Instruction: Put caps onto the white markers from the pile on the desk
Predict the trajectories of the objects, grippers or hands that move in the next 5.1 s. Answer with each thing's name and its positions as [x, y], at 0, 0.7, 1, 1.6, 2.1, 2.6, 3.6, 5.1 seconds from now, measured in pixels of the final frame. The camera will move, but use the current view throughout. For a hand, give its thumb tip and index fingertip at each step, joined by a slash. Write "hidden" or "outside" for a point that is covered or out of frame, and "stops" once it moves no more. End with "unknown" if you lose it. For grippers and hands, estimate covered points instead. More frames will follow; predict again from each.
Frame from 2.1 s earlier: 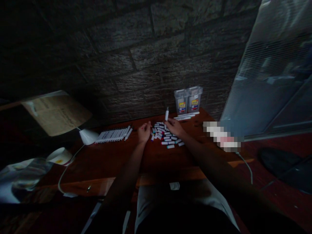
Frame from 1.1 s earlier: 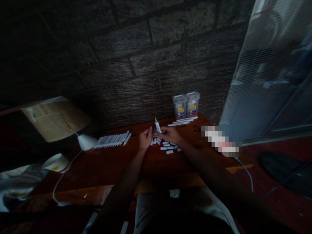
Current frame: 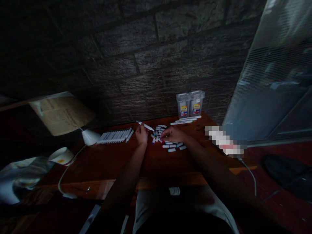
white marker: [146, 126] [144, 125] [144, 126] [149, 126] [150, 125] [152, 125] [155, 126] [155, 126]
white marker cap: [154, 140] [154, 143] [159, 130] [166, 123] [164, 127] stops
left hand: [143, 123]/[144, 129] [141, 123]/[144, 127] [141, 123]/[144, 128] [146, 122]/[148, 127] [150, 122]/[148, 127] [153, 122]/[151, 126] [155, 124]/[155, 128] [153, 122]/[155, 131]
right hand: [161, 142]/[160, 141] [155, 145]/[152, 145] [158, 132]/[155, 128] [164, 125]/[164, 123] [163, 128]/[162, 127] [161, 129]/[159, 128] stops

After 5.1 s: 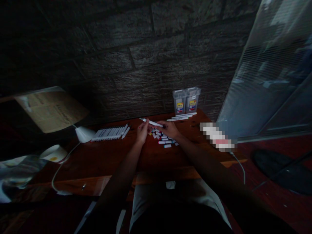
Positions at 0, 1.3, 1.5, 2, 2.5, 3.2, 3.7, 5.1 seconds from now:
white marker: [152, 122] [157, 122] [159, 120] [161, 121] [161, 121] [159, 123] [159, 123] [161, 120]
left hand: [149, 119]/[151, 127] [154, 122]/[155, 128] [151, 121]/[153, 127] [147, 120]/[150, 125] stops
right hand: [156, 127]/[154, 125] [157, 125]/[155, 126] [158, 122]/[157, 122] [158, 122]/[158, 123] [158, 121]/[158, 124] [157, 122]/[161, 129] [157, 121]/[160, 130] [159, 121]/[159, 121]

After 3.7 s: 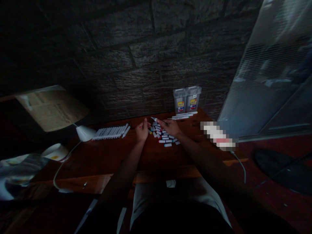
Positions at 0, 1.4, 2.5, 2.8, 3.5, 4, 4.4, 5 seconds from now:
white marker: [159, 122] [162, 119] [162, 118] [161, 118] [161, 119] [161, 120] [160, 121] [165, 116]
right hand: [157, 120]/[161, 129] [160, 120]/[159, 120] [161, 118]/[162, 121] [161, 118]/[160, 121] [161, 118]/[162, 124] [160, 119]/[160, 125] [159, 120]/[160, 126] [164, 114]/[163, 122]

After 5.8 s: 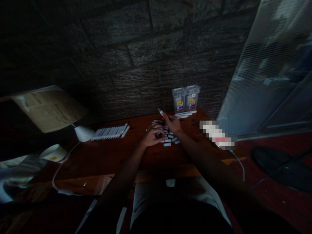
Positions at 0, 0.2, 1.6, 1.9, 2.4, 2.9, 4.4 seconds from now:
white marker cap: [164, 138] [164, 138] [149, 121] stops
left hand: [167, 138]/[164, 136] [168, 140]/[166, 138] [150, 119]/[149, 119] stops

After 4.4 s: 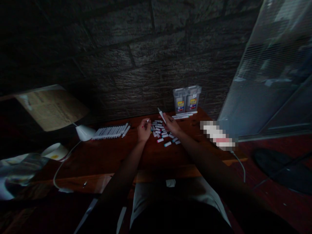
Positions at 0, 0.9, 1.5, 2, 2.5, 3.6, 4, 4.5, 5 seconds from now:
right hand: [162, 113]/[160, 119] [163, 112]/[160, 121] [163, 113]/[158, 117] [163, 112]/[162, 122] [160, 114]/[160, 118] [166, 108]/[165, 118] [161, 114]/[162, 117] stops

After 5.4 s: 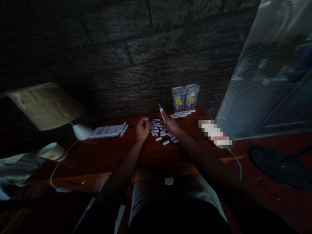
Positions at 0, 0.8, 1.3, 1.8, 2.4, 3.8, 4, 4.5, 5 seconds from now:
white marker: [162, 114] [158, 119] [157, 122] [156, 122] [156, 122] [157, 120] [156, 120] [153, 122] [157, 124]
left hand: [148, 120]/[149, 119] [144, 118]/[143, 118] [142, 119]/[140, 117] [145, 120]/[146, 117] [144, 120]/[144, 117] [154, 122]/[150, 115] [152, 120]/[149, 115] [150, 119]/[148, 119] [150, 122]/[150, 125]
right hand: [161, 110]/[160, 118] [156, 118]/[155, 121] [154, 123]/[152, 123] [154, 124]/[153, 123] [155, 123]/[154, 122] [157, 122]/[155, 121] [158, 121]/[156, 122] [156, 121]/[156, 120] [159, 114]/[158, 119]

